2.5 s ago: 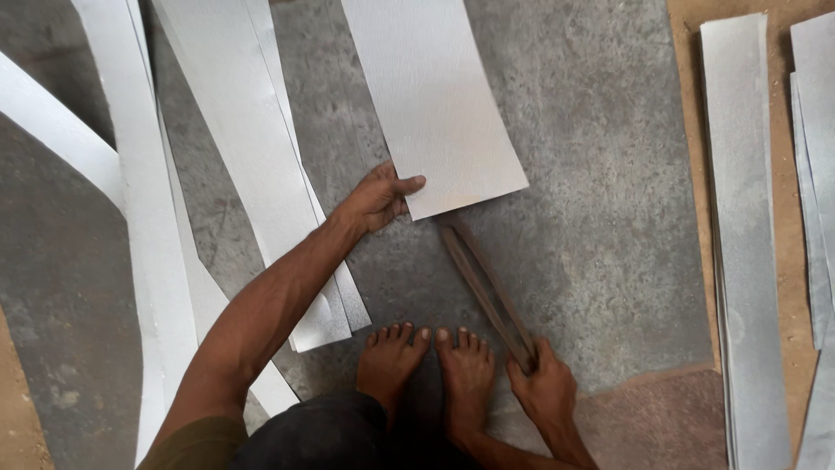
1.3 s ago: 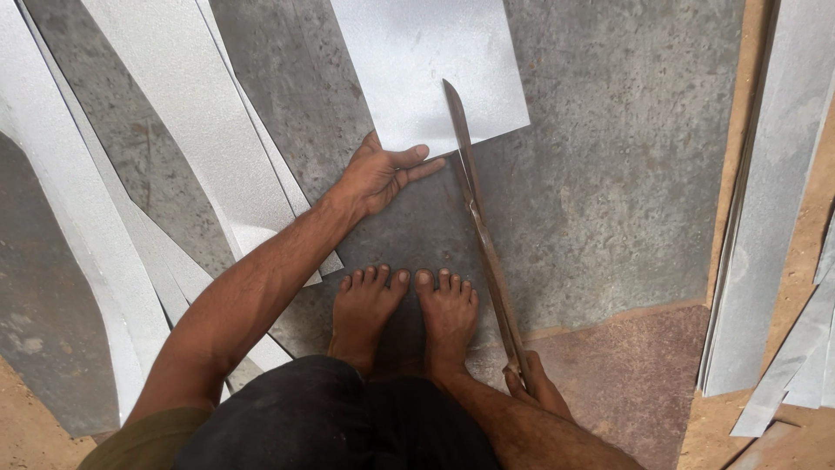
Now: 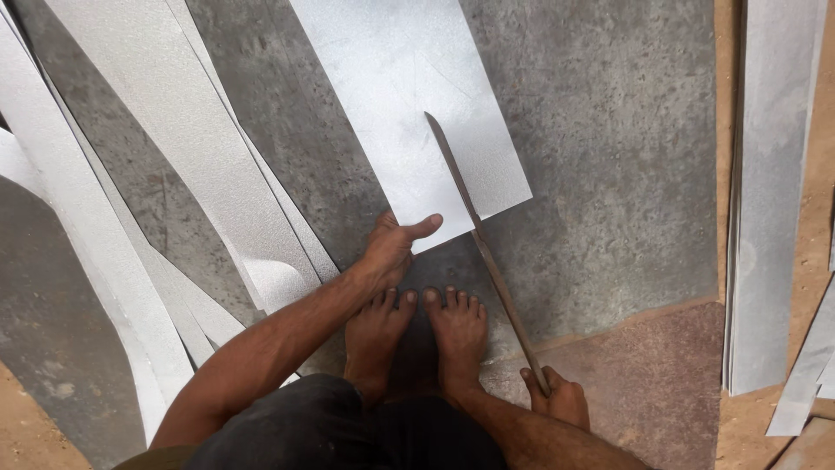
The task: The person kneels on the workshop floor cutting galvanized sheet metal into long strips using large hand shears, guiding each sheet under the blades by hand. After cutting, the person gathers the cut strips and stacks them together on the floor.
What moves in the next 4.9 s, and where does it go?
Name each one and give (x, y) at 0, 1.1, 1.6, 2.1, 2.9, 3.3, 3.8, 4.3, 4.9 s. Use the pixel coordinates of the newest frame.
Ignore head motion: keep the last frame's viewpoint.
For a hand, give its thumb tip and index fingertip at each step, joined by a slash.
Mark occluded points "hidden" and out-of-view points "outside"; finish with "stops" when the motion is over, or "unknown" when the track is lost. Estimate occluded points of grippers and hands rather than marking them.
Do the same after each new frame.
large rusty hand shears: (481, 245) (473, 230) (448, 162) (442, 146) (404, 53) (399, 55) (428, 131) (479, 185) (479, 172)
galvanized metal sheet: (415, 104) (411, 132) (389, 84) (386, 84) (374, 82) (368, 79) (361, 64) (420, 125) (427, 149)
left hand: (436, 218)/(436, 210) (441, 255)/(447, 250) (436, 242)/(441, 245) (432, 237)/(440, 234) (435, 249)/(445, 246) (425, 240)/(437, 245) (297, 264)/(357, 272) (424, 173)/(431, 165) (439, 202)/(438, 188)
right hand: (523, 372)/(535, 392) (519, 366)/(528, 384) (502, 321)/(510, 295) (494, 306)/(501, 286) (461, 227)/(481, 205) (449, 223)/(468, 218) (473, 267)/(489, 264) (516, 314)/(518, 317) (511, 311)/(511, 311)

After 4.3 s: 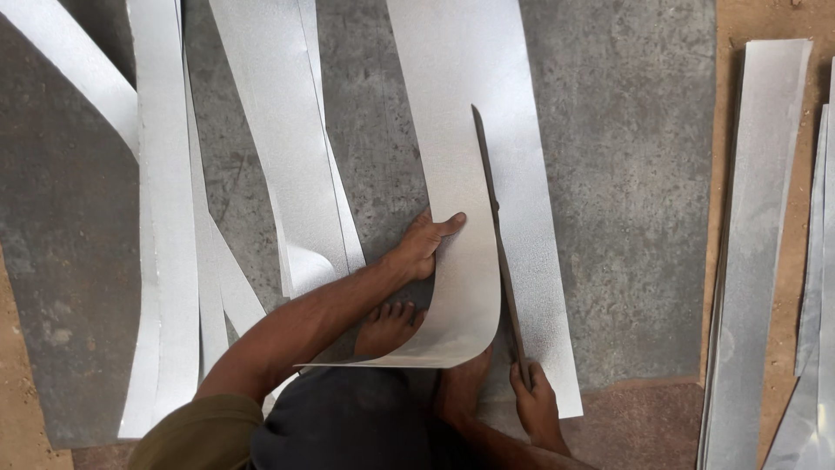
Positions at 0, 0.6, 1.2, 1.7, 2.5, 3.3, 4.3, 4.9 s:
large rusty hand shears: (498, 239) (501, 228) (497, 188) (490, 159) (462, 208) (466, 197) (468, 197) (459, 215)
galvanized metal sheet: (463, 176) (466, 195) (468, 211) (463, 213) (296, 99) (288, 105) hidden hidden
cut galvanized strip: hidden hidden hidden (511, 211) (511, 211) (511, 211) (268, 108) hidden
left hand: (463, 213)/(466, 210) (470, 241)/(469, 231) (472, 264)/(472, 253) (463, 272)/(465, 262) (407, 290)/(412, 265) (458, 323)/(465, 318) (357, 233)/(276, 204) (331, 223)/(254, 205)
right hand: (513, 363)/(512, 368) (509, 358)/(507, 360) (502, 331)/(510, 325) (498, 292)/(502, 286) (483, 328)/(502, 319) (541, 294)/(575, 273) (462, 289)/(495, 248) (335, 262)/(356, 237)

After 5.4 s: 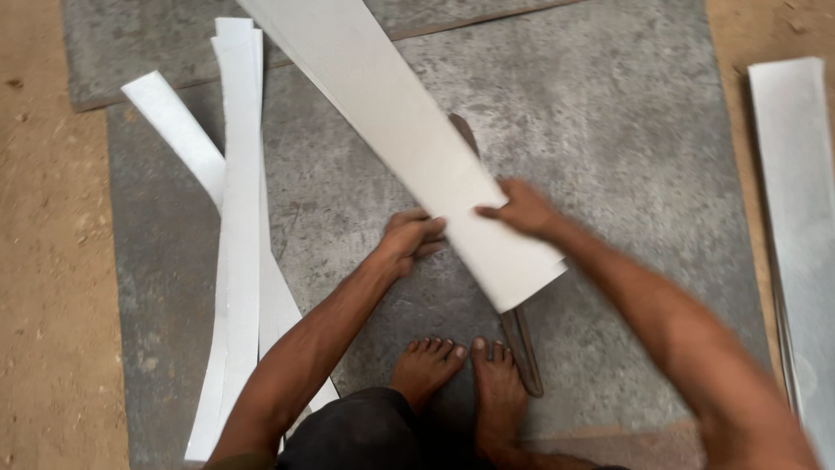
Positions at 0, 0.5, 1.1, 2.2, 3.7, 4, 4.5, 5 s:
stack of wide metal strips: (404, 131) (584, 259) (639, 343) (655, 357) (573, 328) (563, 327) (553, 330) (551, 319)
left hand: (442, 219)/(444, 216) (520, 173)/(604, 166) (587, 197)/(607, 180) (588, 159)/(609, 136) (591, 126)/(591, 110) (582, 122)/(583, 109) stops
right hand: (474, 211)/(489, 201) (655, 451)/(657, 450) outside outside (528, 390)/(536, 377) (514, 402)/(529, 376) (517, 393)/(531, 376) (568, 300)/(585, 282)

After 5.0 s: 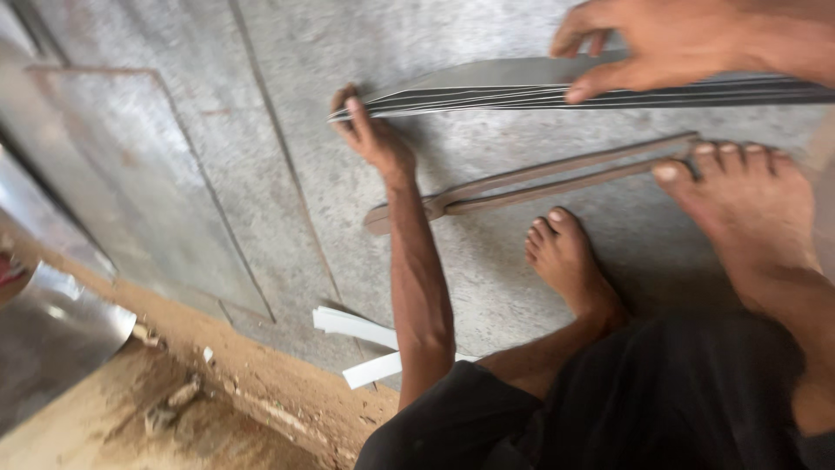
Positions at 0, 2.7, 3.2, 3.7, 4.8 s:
stack of wide metal strips: (626, 89) (575, 74) (577, 73) (593, 73) (562, 69)
right hand: (575, 101)/(568, 49) (598, 77)/(567, 40) (592, 76)/(564, 41) (584, 70)/(560, 41) (573, 36)/(560, 13)

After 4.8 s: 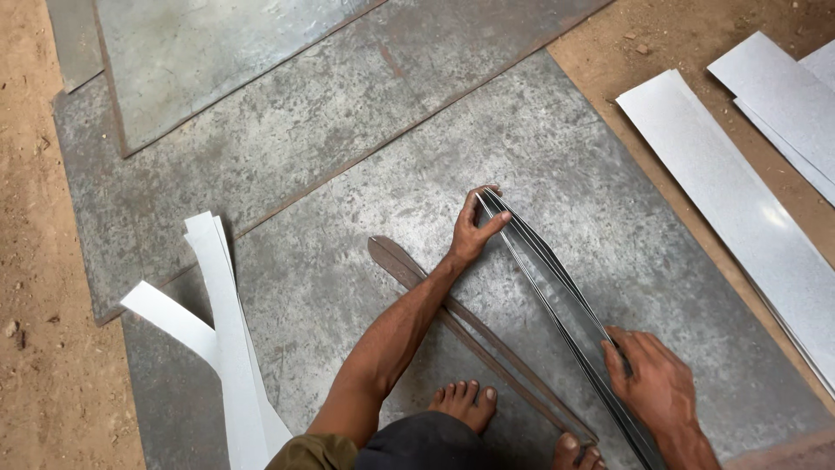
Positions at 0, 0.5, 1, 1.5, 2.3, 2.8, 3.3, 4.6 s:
stack of wide metal strips: (594, 352) (606, 378) (608, 391) (614, 394) (605, 379) (600, 379) (601, 383) (652, 445)
single galvanized strip: (744, 215) (744, 215) (744, 215) (827, 309) (607, 318) (600, 319) (599, 320) hidden
left hand: (517, 209)/(503, 178) (509, 215)/(500, 188) (506, 217)/(496, 193) (508, 216)/(498, 191) (513, 218)/(501, 190) (513, 217)/(502, 187) (512, 217)/(502, 188) (505, 238)/(510, 214)
right hand: (605, 345)/(610, 330) (610, 352)/(615, 333) (782, 348)/outside (807, 337)/outside (656, 400)/(656, 375) (633, 408)/(645, 385) (628, 414)/(646, 382) outside

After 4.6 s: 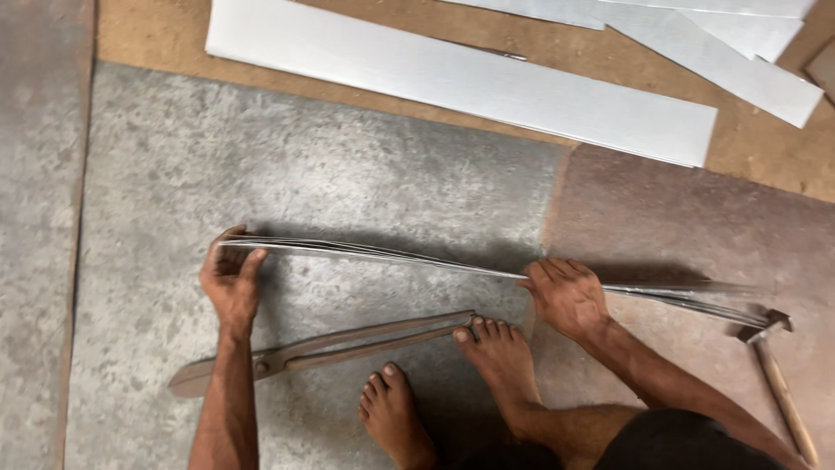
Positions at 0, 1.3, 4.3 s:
stack of wide metal strips: (496, 273) (444, 92) (431, 48)
left hand: (264, 248)/(245, 227) (265, 85)/(292, 3) outside
right hand: (520, 276)/(533, 272) (619, 181)/(632, 95) (480, 234)/(479, 207)

